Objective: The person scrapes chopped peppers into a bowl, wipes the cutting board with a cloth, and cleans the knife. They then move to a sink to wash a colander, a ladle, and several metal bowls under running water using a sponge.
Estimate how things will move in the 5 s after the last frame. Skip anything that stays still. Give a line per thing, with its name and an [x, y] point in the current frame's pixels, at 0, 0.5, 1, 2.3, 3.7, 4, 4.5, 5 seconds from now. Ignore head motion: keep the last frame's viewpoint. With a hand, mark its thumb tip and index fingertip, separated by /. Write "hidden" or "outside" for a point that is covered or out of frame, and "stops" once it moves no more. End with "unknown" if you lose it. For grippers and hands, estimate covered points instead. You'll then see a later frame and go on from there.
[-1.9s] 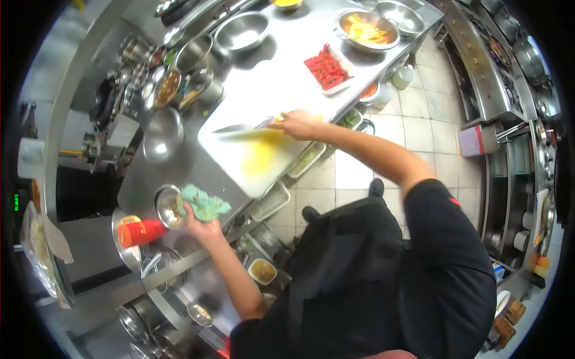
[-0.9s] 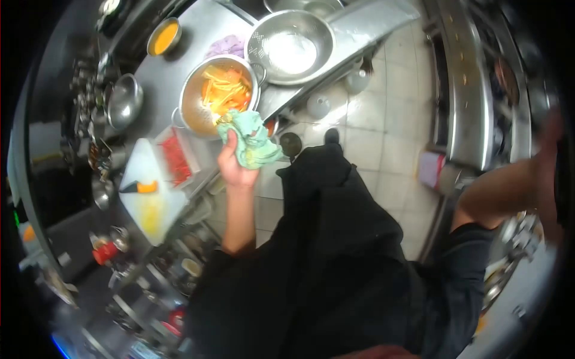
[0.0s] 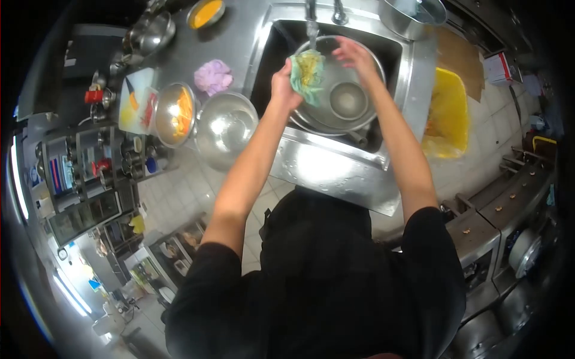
green cloth: [307, 76] [308, 70] [324, 76] [327, 72] [307, 79] [313, 79] [324, 80] [336, 80]
left hand: [287, 58]/[307, 56] [304, 64]/[305, 65] [311, 63]/[311, 65] [326, 78]/[314, 68] [317, 70]/[315, 69] [336, 62]/[338, 61] [316, 64]/[323, 67] [326, 71]/[328, 71]
right hand: [342, 45]/[340, 35] [303, 54]/[307, 54] [334, 55]/[334, 61] [321, 64]/[324, 68] [311, 79]/[306, 77] [335, 77]/[334, 74] [307, 81]/[300, 78] [337, 69]/[341, 67]

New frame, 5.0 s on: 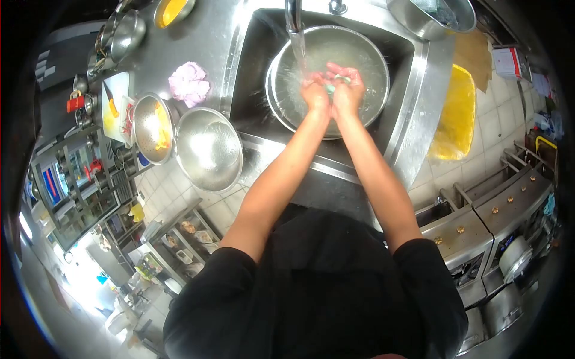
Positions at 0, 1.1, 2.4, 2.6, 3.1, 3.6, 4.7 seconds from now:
green cloth: [331, 87] hidden [312, 73] hidden hidden hidden [148, 61]
left hand: [319, 73]/[321, 72] [321, 79]/[322, 81] [301, 53]/[305, 57] [312, 51]/[313, 51] [310, 95]/[325, 88] [344, 108]/[342, 109] [279, 74]/[271, 67]
right hand: [333, 75]/[338, 73] [328, 78]/[326, 75] [307, 111]/[306, 111] [308, 70]/[308, 67] [305, 130]/[301, 134] [325, 159]/[328, 157] [353, 90]/[355, 82]

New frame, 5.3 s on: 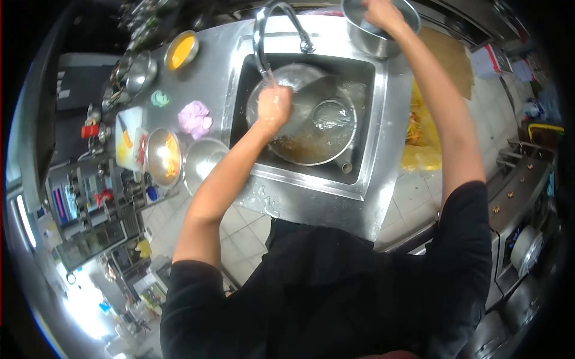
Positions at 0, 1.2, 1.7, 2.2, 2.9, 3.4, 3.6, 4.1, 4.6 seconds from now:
large steel mixing bowl: [295, 101] [297, 120] [297, 113] [304, 115] [306, 114] [307, 107] [318, 107] [296, 118] [262, 111]
green scouring sponge: hidden [328, 106] [331, 103] [334, 99] [334, 91] [318, 93] [304, 159] [364, 16] hidden
left hand: [284, 104]/[283, 102] [270, 100]/[272, 92] [279, 96]/[276, 95] [271, 98]/[272, 100] [271, 99]/[276, 99] [278, 94]/[286, 84] [285, 105]/[286, 105] [283, 90]/[294, 75] [225, 94]/[227, 86]
right hand: [369, 12]/[369, 12] [324, 113]/[321, 109] [298, 62]/[286, 59] [326, 105]/[329, 96] [327, 95]/[328, 88] [314, 91]/[320, 89] [301, 154]/[297, 148] [362, 5]/[365, 1] [254, 88]/[253, 89]

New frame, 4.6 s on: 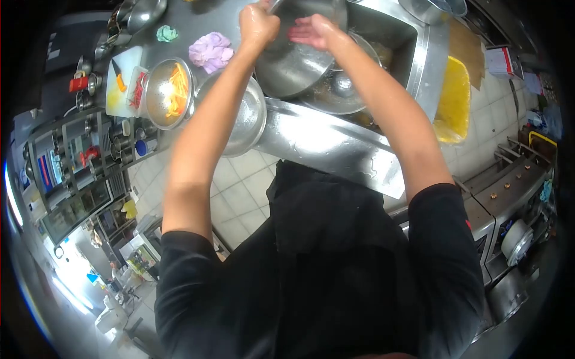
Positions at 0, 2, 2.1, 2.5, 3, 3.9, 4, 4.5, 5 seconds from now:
large steel mixing bowl: [296, 47] hidden [426, 127] [430, 109] [411, 103] [508, 171] [496, 176] [309, 161] [193, 100]
wide perforated steel bowl: [234, 115] hidden hidden [314, 137] hidden hidden hidden hidden hidden
steel colander with handles: [168, 93] [168, 93] [168, 93] [168, 93] [168, 93] [168, 93] [168, 93] [165, 99] [133, 188]
pile of yellow and orange pepper scraps: [177, 92] [177, 92] [177, 92] [177, 92] [177, 92] [177, 92] [177, 92] [173, 98] [137, 193]

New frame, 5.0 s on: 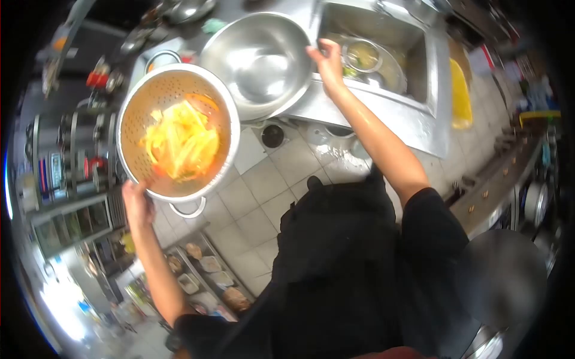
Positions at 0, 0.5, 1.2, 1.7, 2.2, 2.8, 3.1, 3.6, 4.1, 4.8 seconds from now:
steel colander with handles: [178, 132] [492, 75] [494, 58] [429, 36] [406, 31] [401, 41] [401, 41] [401, 41] [358, 44] [369, 47]
pile of yellow and orange pepper scraps: [182, 139] [487, 81] hidden hidden hidden [470, 70] [470, 70] hidden hidden hidden
broccoli pieces: [349, 72] [349, 72] [349, 72] [350, 67] [353, 78] [427, 42] [472, 72] hidden hidden hidden
left hand: [150, 174]/[151, 162] [469, 82]/[463, 81] [346, 68]/[342, 63] [357, 81]/[351, 76] [350, 78]/[351, 74] [437, 49]/[435, 49] [477, 73]/[472, 64] [384, 12]/[378, 11] [353, 55]/[353, 54] [364, 56]/[367, 62]
right hand: [311, 52]/[323, 46] [506, 108]/[504, 103] [509, 79]/[510, 70] [458, 53]/[461, 53] [423, 48]/[428, 34] [441, 45]/[425, 42] [472, 70]/[465, 67] [440, 40]/[433, 38] [347, 51]/[347, 50] [470, 67]/[471, 65]

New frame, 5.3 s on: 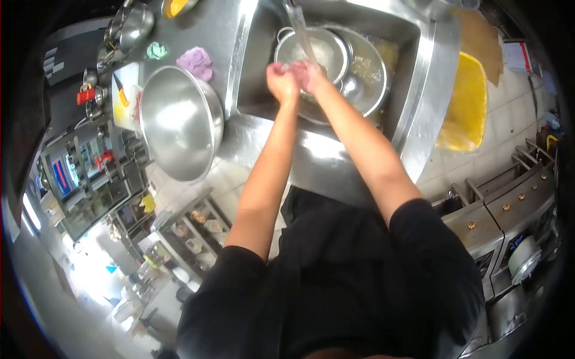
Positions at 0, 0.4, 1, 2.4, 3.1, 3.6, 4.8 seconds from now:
steel colander with handles: [311, 57] [306, 58] [314, 71] [320, 58] [320, 64] [325, 81] [301, 133]
green scouring sponge: hidden outside outside hidden [370, 112] [432, 127] [409, 154]
left hand: [284, 68]/[280, 64] [285, 70]/[278, 67] [293, 45]/[294, 42] [283, 72]/[281, 63] [303, 46]/[313, 37] [298, 67]/[288, 68] [307, 139]/[309, 140]
right hand: [300, 60]/[295, 61] outside outside [365, 74]/[354, 63] [384, 109]/[373, 101] [444, 124]/[440, 104] [405, 164]/[415, 133]

